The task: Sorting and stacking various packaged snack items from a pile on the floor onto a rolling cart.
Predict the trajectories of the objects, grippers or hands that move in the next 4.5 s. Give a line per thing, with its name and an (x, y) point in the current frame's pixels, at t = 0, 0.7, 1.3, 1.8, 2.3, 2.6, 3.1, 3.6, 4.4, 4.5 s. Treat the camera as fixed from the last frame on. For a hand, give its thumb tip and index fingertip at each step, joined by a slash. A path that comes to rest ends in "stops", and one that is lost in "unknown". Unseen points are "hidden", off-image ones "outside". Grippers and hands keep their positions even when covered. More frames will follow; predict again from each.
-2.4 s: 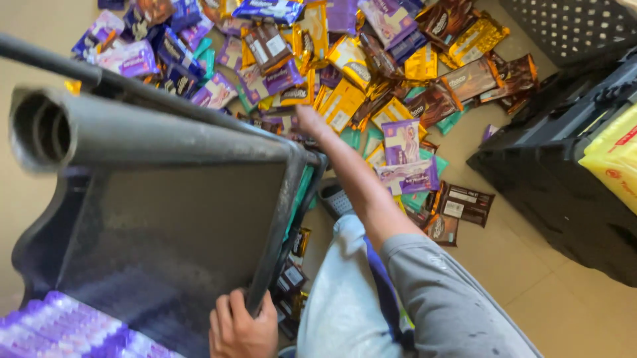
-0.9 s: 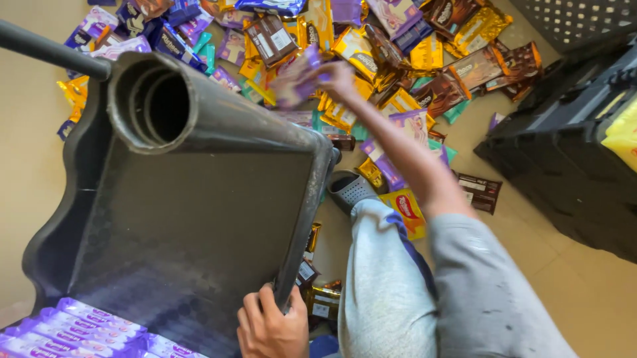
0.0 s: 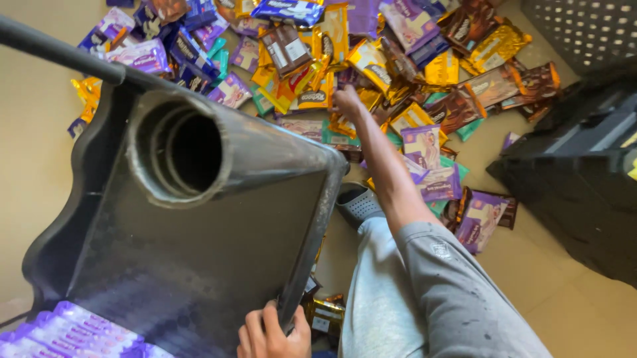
black plastic rolling cart: (194, 244) (193, 245) (193, 250) (190, 244) (195, 247) (189, 248) (187, 244) (189, 247) (191, 258) (192, 254)
purple and white wafer packet: (348, 78) (348, 78) (330, 80) (405, 141) stops
purple wafer packet with barcode: hidden hidden hidden hidden hidden (317, 91) (317, 91) (311, 91) (433, 137) (433, 137)
right hand: (330, 89)/(330, 86) (318, 87)/(318, 86) (336, 81)/(346, 70) (369, 108)/(368, 98) (326, 112)/(312, 92) (330, 119)/(317, 101) (332, 105)/(328, 81) (330, 102)/(330, 91) (342, 88)/(348, 71) (346, 92)/(349, 65)

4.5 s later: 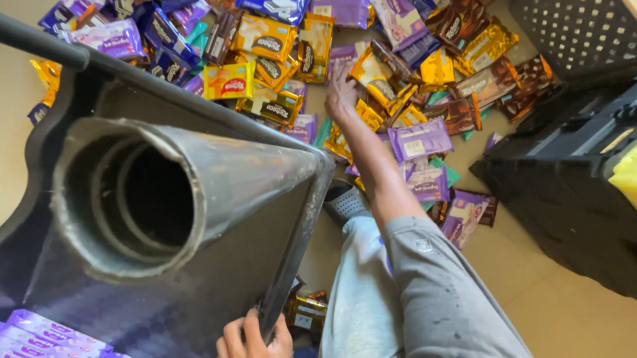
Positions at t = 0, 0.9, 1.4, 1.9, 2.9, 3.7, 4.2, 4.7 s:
black plastic rolling cart: (169, 264) (167, 263) (168, 255) (172, 256) (172, 254) (174, 256) (179, 256) (181, 255)
bunch of purple wafer packets: (345, 58) (350, 70) (345, 77) (450, 195) (496, 216) stops
yellow snack packet with barcode: (364, 119) (364, 119) (364, 119) (364, 119) (419, 203) (432, 284) stops
golden yellow snack packet: hidden hidden (348, 125) (348, 125) (348, 125) (375, 169) (440, 257) (440, 257)
yellow and white Richoco packet: (375, 79) (375, 79) (375, 79) (375, 79) (375, 79) (375, 79) (381, 85) (429, 123)
right hand: (336, 91)/(340, 63) (341, 100)/(333, 93) (354, 87)/(346, 81) (434, 135)/(431, 128) (410, 184)/(399, 174) (369, 182)/(349, 143) (398, 82)/(413, 85) (460, 123)/(451, 122)

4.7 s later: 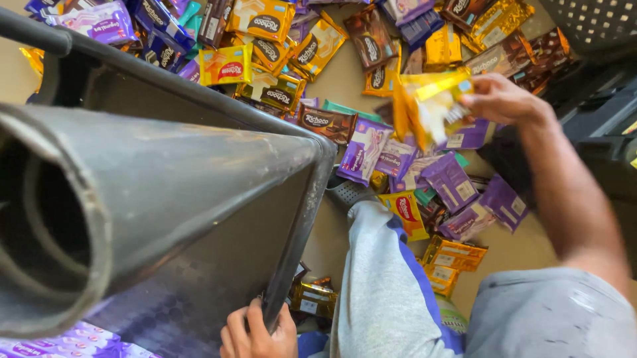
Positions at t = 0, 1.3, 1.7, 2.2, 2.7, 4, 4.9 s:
black plastic rolling cart: (174, 249) (168, 242) (167, 245) (165, 244) (164, 242) (168, 210) hidden
lilac wafer packet: (307, 104) hidden hidden hidden (305, 94) (430, 244) (430, 244)
brown Richoco packet: (327, 123) (327, 123) (327, 123) (327, 123) (327, 123) (331, 90) (421, 194)
gold Richoco packet: (317, 46) (317, 46) (317, 46) (317, 46) (317, 46) (317, 46) (336, 17)
right hand: (464, 103)/(454, 102) (288, 87)/(303, 90) (299, 98)/(303, 95) (301, 93)/(307, 94) (313, 94)/(317, 96) (339, 105)/(348, 94) (323, 32)/(330, 44)

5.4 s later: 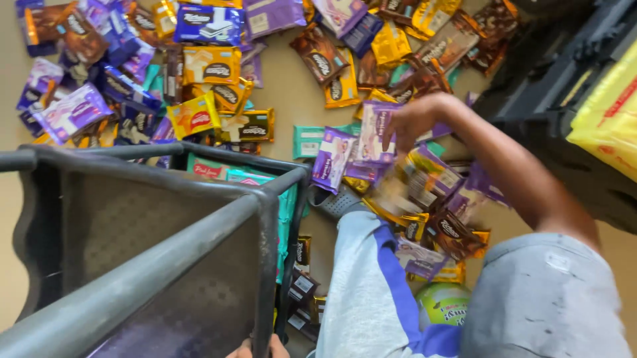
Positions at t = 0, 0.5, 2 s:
gold Richoco packet: (403, 189) (468, 281) (468, 281)
orange-yellow Richoco packet: (212, 66) (206, 81) (484, 279)
right hand: (396, 156)/(384, 157) (221, 104)/(226, 87) (229, 143)/(234, 111)

